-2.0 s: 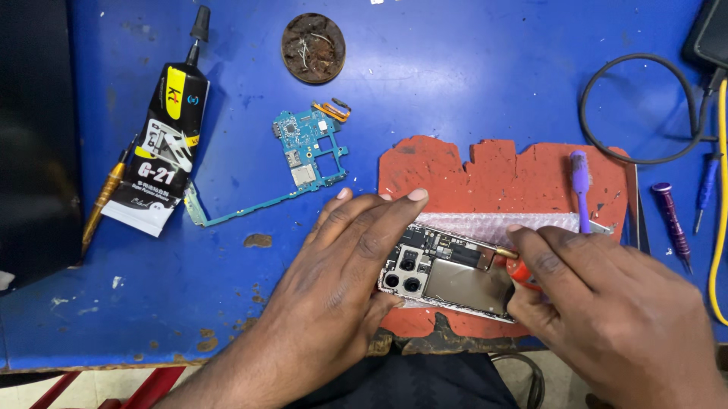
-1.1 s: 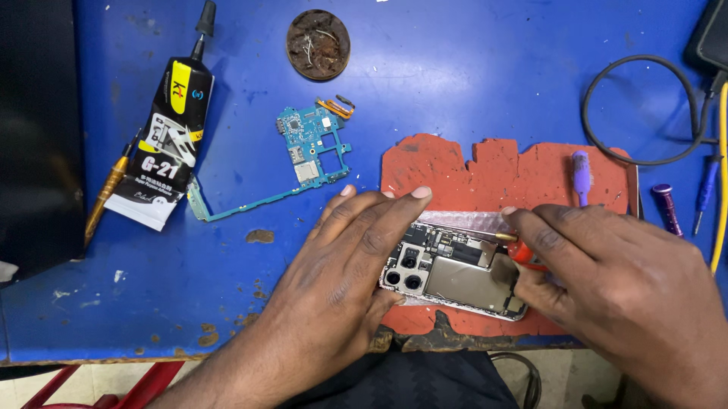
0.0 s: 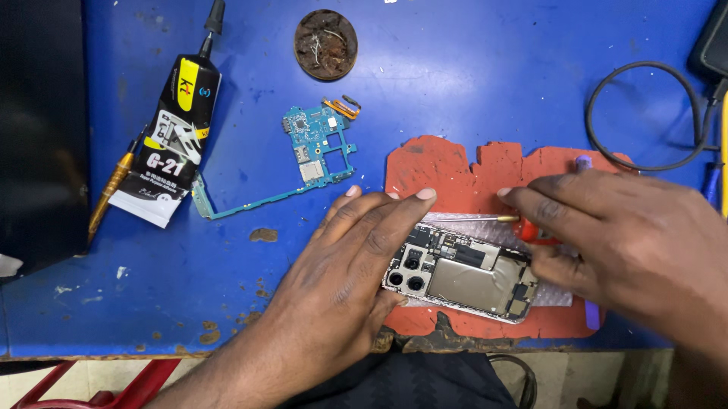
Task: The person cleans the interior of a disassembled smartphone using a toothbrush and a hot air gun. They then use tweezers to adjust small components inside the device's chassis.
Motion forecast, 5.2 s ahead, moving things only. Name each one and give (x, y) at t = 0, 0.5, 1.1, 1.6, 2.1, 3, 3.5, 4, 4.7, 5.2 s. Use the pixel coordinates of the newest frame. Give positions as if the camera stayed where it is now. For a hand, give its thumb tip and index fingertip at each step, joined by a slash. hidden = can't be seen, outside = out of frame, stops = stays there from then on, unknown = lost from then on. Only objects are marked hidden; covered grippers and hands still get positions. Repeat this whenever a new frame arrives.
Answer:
disassembled smartphone: (457, 272) (461, 278) (468, 281) (476, 269) (479, 249) (481, 250) (478, 255) (473, 256) (458, 257) (463, 258)
red electric glue remover tool: (531, 231) (536, 224) (548, 226) (626, 219) (631, 230) (636, 233) (686, 214) stops
left hand: (393, 300)/(420, 192) (396, 304)/(420, 198) (401, 308)/(417, 190) (398, 250)/(411, 208) (404, 211)/(405, 209) (409, 227)/(414, 209) (411, 233)/(411, 215) (415, 242)/(420, 219) (335, 143)/(340, 123) (408, 242)/(410, 229)
right hand: (536, 259)/(516, 194) (538, 249)/(511, 189) (543, 248)/(512, 195) (584, 224)/(607, 169) (591, 234)/(629, 176) (590, 235)/(646, 172) (482, 302)/(508, 222) (475, 300)/(508, 220) (471, 301)/(503, 227) (471, 299)/(499, 229)

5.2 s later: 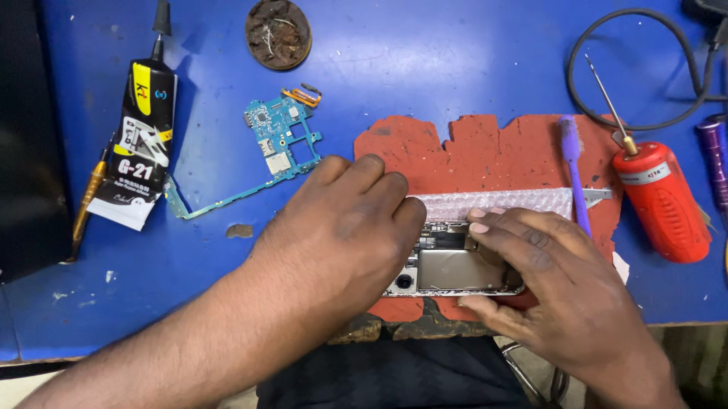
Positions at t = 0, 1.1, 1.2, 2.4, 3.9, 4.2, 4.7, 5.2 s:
disassembled smartphone: (446, 259) (447, 260) (446, 261) (443, 260) (453, 265) (459, 270) (469, 278) (447, 258)
left hand: (388, 248)/(388, 235) (369, 233)/(375, 222) (375, 246)/(381, 236) (404, 241)/(400, 225) (283, 208)/(297, 185) (269, 225)/(281, 221) (295, 246)/(291, 233) (393, 321)/(376, 212)
right hand: (462, 298)/(479, 226) (464, 303)/(484, 230) (464, 303)/(485, 230) (461, 302)/(485, 229) (463, 307)/(489, 232) (530, 338)/(587, 284) (481, 314)/(527, 276) (508, 266)/(542, 255)

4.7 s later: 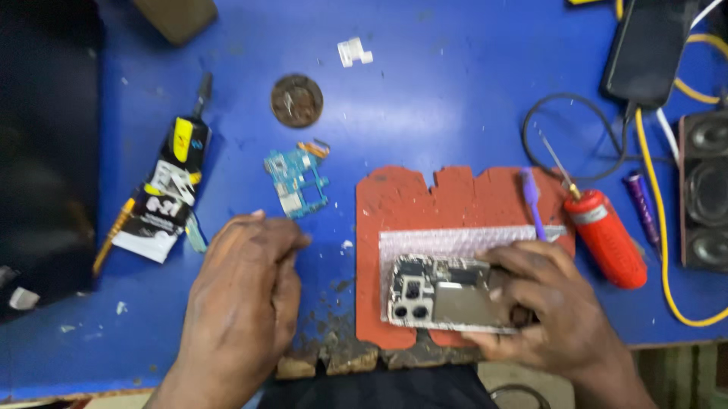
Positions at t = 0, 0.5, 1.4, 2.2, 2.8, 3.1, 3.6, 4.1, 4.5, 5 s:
disassembled smartphone: (457, 293) (436, 273) (444, 264) (440, 296) (392, 322) (390, 312) (406, 291) (414, 287) stops
red electric glue remover tool: (604, 236) (604, 236) (604, 236) (602, 229) (488, 348) (521, 342) (545, 369) (538, 368) (536, 367) (538, 373)
left hand: (301, 262)/(299, 249) (388, 331)/(373, 231) (388, 311)/(384, 218) (377, 320)/(385, 229) (377, 345)/(345, 290) (419, 362)/(382, 283) (413, 324)/(453, 269) (426, 335)/(472, 276) (433, 336)/(468, 272) (427, 332)/(471, 272)
right hand: (470, 327)/(508, 289) (491, 281)/(520, 269) (603, 281)/(610, 274) (578, 237)/(622, 196) (485, 353)/(481, 298) (501, 353)/(549, 305) (508, 364)/(555, 343) (499, 370)/(545, 343) (500, 372)/(547, 344) (504, 374)/(549, 348)

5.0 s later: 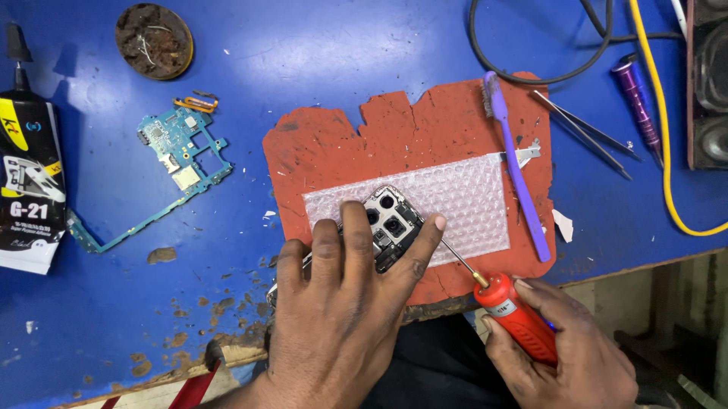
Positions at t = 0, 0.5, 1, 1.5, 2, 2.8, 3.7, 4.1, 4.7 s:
disassembled smartphone: (375, 241) (375, 238) (376, 237) (376, 237) (377, 237) (376, 240) (375, 249) (369, 257) (374, 246)
red electric glue remover tool: (515, 317) (517, 320) (519, 323) (520, 323) (514, 321) (509, 316) (621, 227) (652, 129) (657, 127)
metal tweezers: (582, 130) (582, 130) (582, 130) (582, 130) (582, 130) (582, 130) hidden hidden (565, 240)
left hand: (396, 287)/(435, 220) (386, 285)/(436, 221) (383, 289)/(438, 223) (384, 287)/(440, 222) (384, 286)/(438, 222) (383, 289)/(436, 226) (382, 279)/(434, 230) (364, 306)/(373, 233) (380, 291)/(374, 230)
right hand: (485, 316)/(531, 287) (487, 319)/(532, 289) (494, 323)/(534, 291) (491, 321)/(534, 292) (487, 323)/(530, 292) (479, 318)/(520, 283) (589, 222)/(646, 195) (586, 159)/(619, 125) (524, 244)/(575, 235)

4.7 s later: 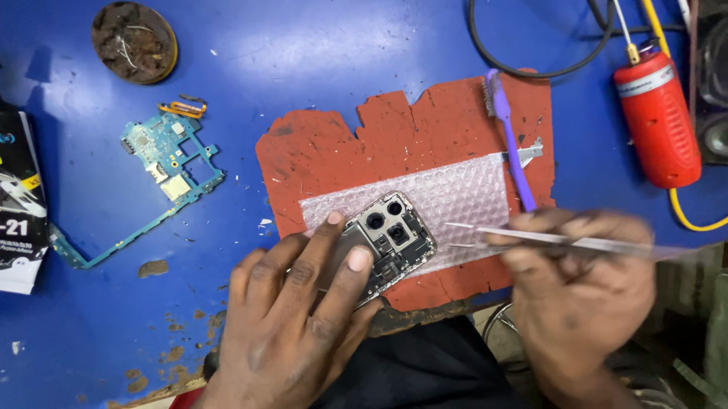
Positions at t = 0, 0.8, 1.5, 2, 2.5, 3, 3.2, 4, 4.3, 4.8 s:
metal tweezers: (563, 242) (514, 315) (539, 291) (538, 300) (560, 289) (536, 295) (537, 295) (546, 232) (541, 202) (552, 288)
right hand: (519, 246)/(572, 234) (450, 273)/(478, 270) (466, 257)/(497, 250) (460, 262)/(488, 257) (486, 247)/(520, 250) (461, 262)/(499, 255) (461, 264)/(500, 256) (482, 232)/(511, 222) (489, 213)/(514, 196) (494, 251)/(503, 261)

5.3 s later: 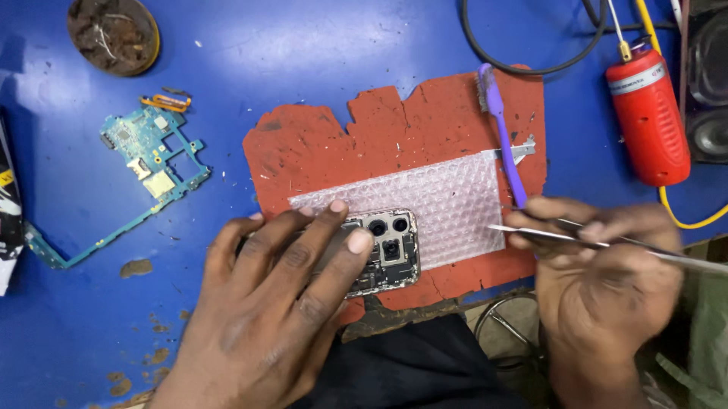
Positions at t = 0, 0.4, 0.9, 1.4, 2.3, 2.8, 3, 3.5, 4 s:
disassembled smartphone: (347, 256) (358, 265) (355, 268) (356, 267) (361, 263) stops
metal tweezers: (606, 247) (549, 324) (506, 345) (498, 351) (515, 340) (505, 345) (502, 345) stops
left hand: (352, 308)/(361, 235) (331, 311)/(365, 223) (339, 314)/(356, 225) (336, 311)/(352, 223) (344, 311)/(351, 221) stops
right hand: (589, 246)/(595, 229) (476, 292)/(481, 299) (447, 302)/(454, 308) (435, 301)/(446, 301) (452, 303)/(463, 304) (444, 303)/(456, 307) (441, 303)/(453, 305) (436, 303)/(449, 296) (438, 304)/(452, 302)

